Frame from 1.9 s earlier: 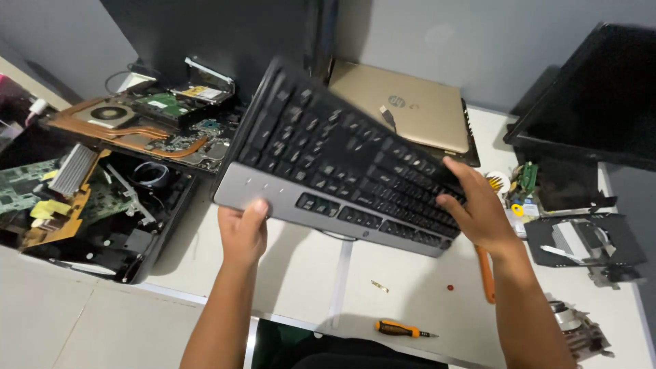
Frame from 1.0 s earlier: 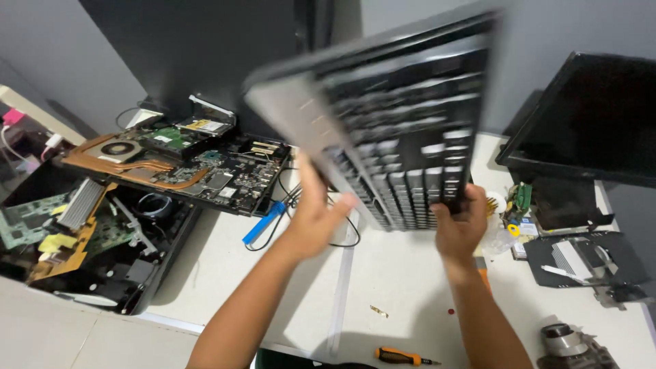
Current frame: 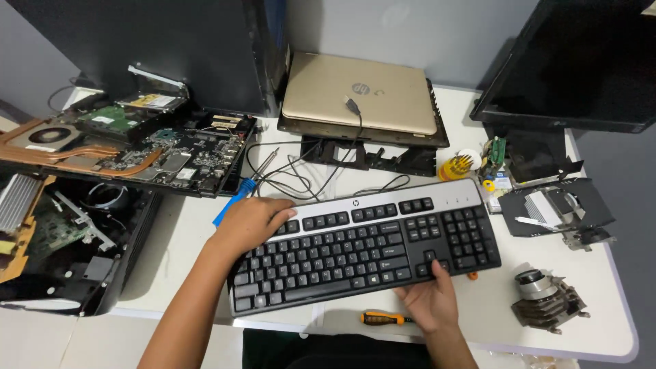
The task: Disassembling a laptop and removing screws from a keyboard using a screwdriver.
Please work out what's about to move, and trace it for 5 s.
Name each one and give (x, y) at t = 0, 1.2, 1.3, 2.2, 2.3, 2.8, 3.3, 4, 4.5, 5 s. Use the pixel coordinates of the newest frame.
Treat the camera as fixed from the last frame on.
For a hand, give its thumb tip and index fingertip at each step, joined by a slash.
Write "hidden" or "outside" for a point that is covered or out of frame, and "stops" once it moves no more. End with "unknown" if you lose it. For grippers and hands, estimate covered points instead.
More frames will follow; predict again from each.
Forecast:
black and silver HP keyboard: (365, 246) (359, 231) (359, 230) (365, 221) (365, 220) (369, 220) (367, 209) (371, 210) (369, 257) (361, 252)
left hand: (292, 213)/(291, 211) (263, 259)/(232, 218) (262, 257)/(238, 220) (262, 254)/(235, 215) (263, 257)/(234, 220) (244, 257)/(228, 233) (240, 216)/(232, 212) (273, 230)/(252, 212) (242, 264)/(238, 250) (253, 249)/(242, 234)
right hand: (434, 262)/(417, 248) (426, 255)/(402, 247) (426, 255)/(404, 248) (436, 255)/(426, 248) (440, 253)/(437, 244) (446, 246)/(433, 236) (418, 205)/(426, 185) (405, 203)/(413, 184) (423, 273)/(419, 262) (397, 253)/(402, 237)

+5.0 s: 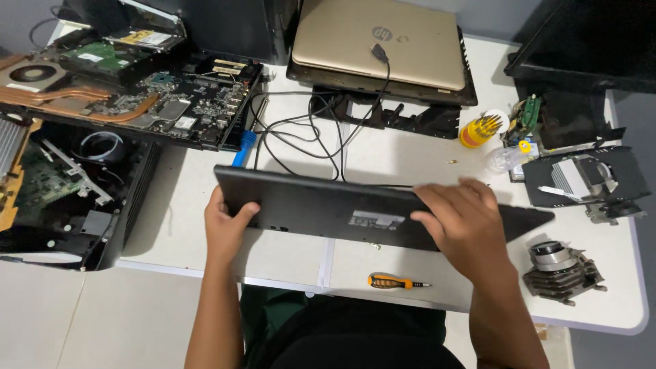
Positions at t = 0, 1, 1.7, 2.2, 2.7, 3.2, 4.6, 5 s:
black and silver HP keyboard: (371, 212) (360, 192) (360, 189) stops
orange and black screwdriver: (396, 282) (454, 143) (445, 151) (427, 145) (429, 143) (429, 145) (420, 138) (431, 136)
left hand: (255, 204)/(243, 188) (257, 177)/(242, 169) (261, 173)/(242, 166) (263, 172)/(244, 165) (265, 170)/(245, 166) (268, 171)/(247, 167) (261, 168)/(249, 167) (261, 168)/(248, 166)
right hand: (412, 215)/(419, 197) (469, 138)/(471, 128) (439, 148)/(455, 136) (421, 146)/(435, 129) (428, 144)/(432, 128) (431, 147)/(431, 129) (436, 136)/(418, 130) (438, 133)/(441, 124)

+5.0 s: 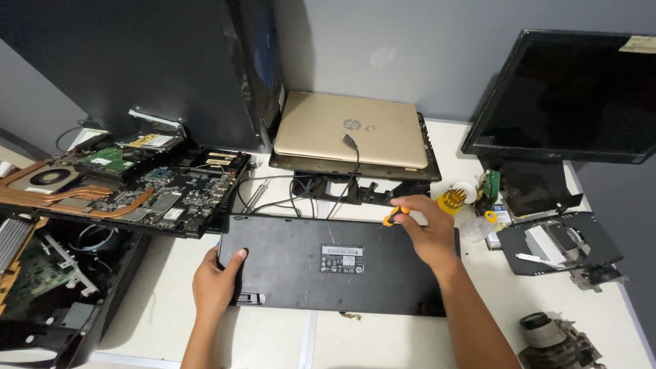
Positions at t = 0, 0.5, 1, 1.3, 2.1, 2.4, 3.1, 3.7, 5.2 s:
orange and black screwdriver: (395, 215) (391, 216) (391, 216) (390, 215) (394, 212) (396, 212) (396, 210) (415, 203) (366, 235)
left hand: (241, 251)/(230, 248) (243, 249)/(232, 249) (242, 249)/(232, 249) (243, 248)/(233, 249) (243, 248)/(233, 248) (246, 249)/(227, 248) (243, 251)/(235, 254) (242, 251)/(232, 251) (342, 282)/(335, 253)
right hand: (395, 214)/(398, 207) (386, 217)/(390, 210) (391, 217)/(394, 210) (382, 221)/(394, 212) (396, 212)/(398, 206) (402, 208)/(402, 199) (393, 212)/(397, 194) (425, 197)/(423, 180) (371, 223)/(374, 209)

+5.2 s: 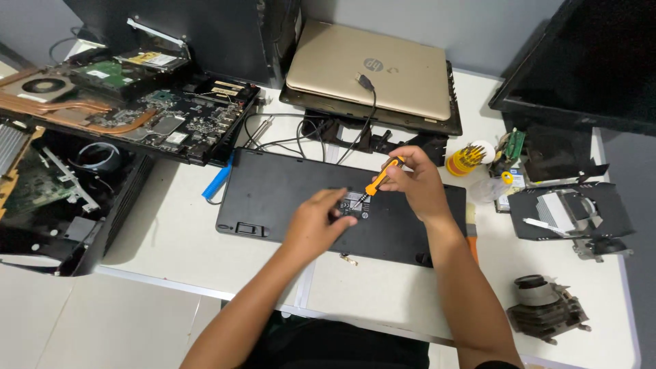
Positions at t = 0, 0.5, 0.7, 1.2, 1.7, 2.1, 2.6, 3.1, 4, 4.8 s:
orange and black screwdriver: (379, 179) (430, 154) (429, 160) (400, 183) (395, 194) (409, 198) (408, 200) (405, 199) (414, 191) (405, 198)
left hand: (351, 222)/(346, 192) (353, 210)/(351, 208) (353, 211)/(350, 208) (351, 211)/(350, 208) (350, 211)/(348, 207) (356, 197)/(348, 201) (351, 194)/(346, 196) (350, 192)/(346, 194) (353, 195)/(350, 194) (354, 198)/(350, 195)
right hand: (387, 167)/(391, 154) (428, 153)/(441, 137) (425, 159)/(433, 140) (395, 183)/(393, 169) (392, 199)/(387, 183) (403, 200)/(416, 179) (405, 201)/(414, 190) (405, 202)/(406, 192) (415, 194)/(431, 183) (404, 201)/(411, 191)

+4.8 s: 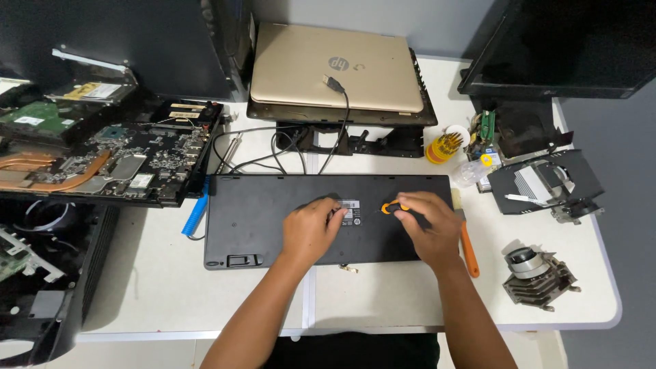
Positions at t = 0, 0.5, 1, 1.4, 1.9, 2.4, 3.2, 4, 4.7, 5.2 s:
orange and black screwdriver: (395, 207) (352, 212) (381, 204) (404, 201) (400, 204) (402, 203) (395, 211) (401, 208) (407, 210) (408, 206)
left hand: (341, 212)/(337, 208) (336, 215)/(338, 205) (342, 212)/(340, 208) (342, 212)/(338, 208) (342, 213)/(339, 210) (343, 212)/(340, 209) (344, 213)/(341, 210) (342, 209)/(341, 208) (357, 218)/(361, 209) (375, 221)/(376, 208)
right hand: (395, 211)/(400, 199) (379, 215)/(386, 210) (373, 211)/(375, 206) (399, 204)/(422, 180) (395, 209)/(414, 189) (399, 209)/(414, 190) (395, 218)/(400, 201) (398, 215)/(413, 201) (410, 212)/(417, 200) (412, 214)/(416, 199)

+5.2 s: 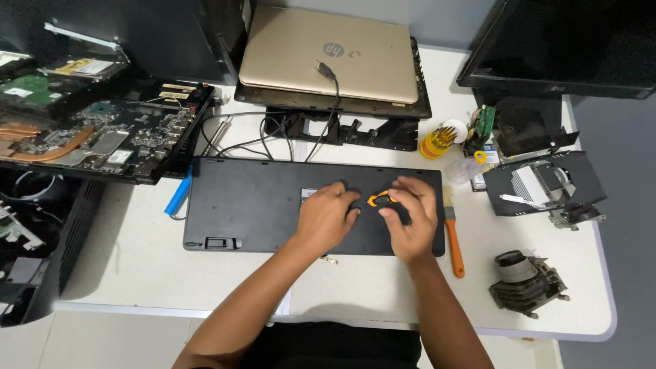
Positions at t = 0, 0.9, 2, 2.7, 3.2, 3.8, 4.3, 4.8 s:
orange and black screwdriver: (383, 197) (389, 195) (456, 191) (456, 206) (446, 208) (444, 219) (444, 218) (433, 201)
left hand: (354, 211)/(357, 199) (365, 203)/(360, 200) (325, 169)/(332, 164) (329, 170)/(336, 162) (330, 170)/(338, 164) stops
right hand: (387, 205)/(392, 190) (388, 202)/(403, 188) (472, 184)/(477, 166) (469, 207)/(476, 191) (458, 210)/(459, 195) (444, 220)/(454, 211) (479, 212)/(465, 219) (438, 183)/(437, 193)

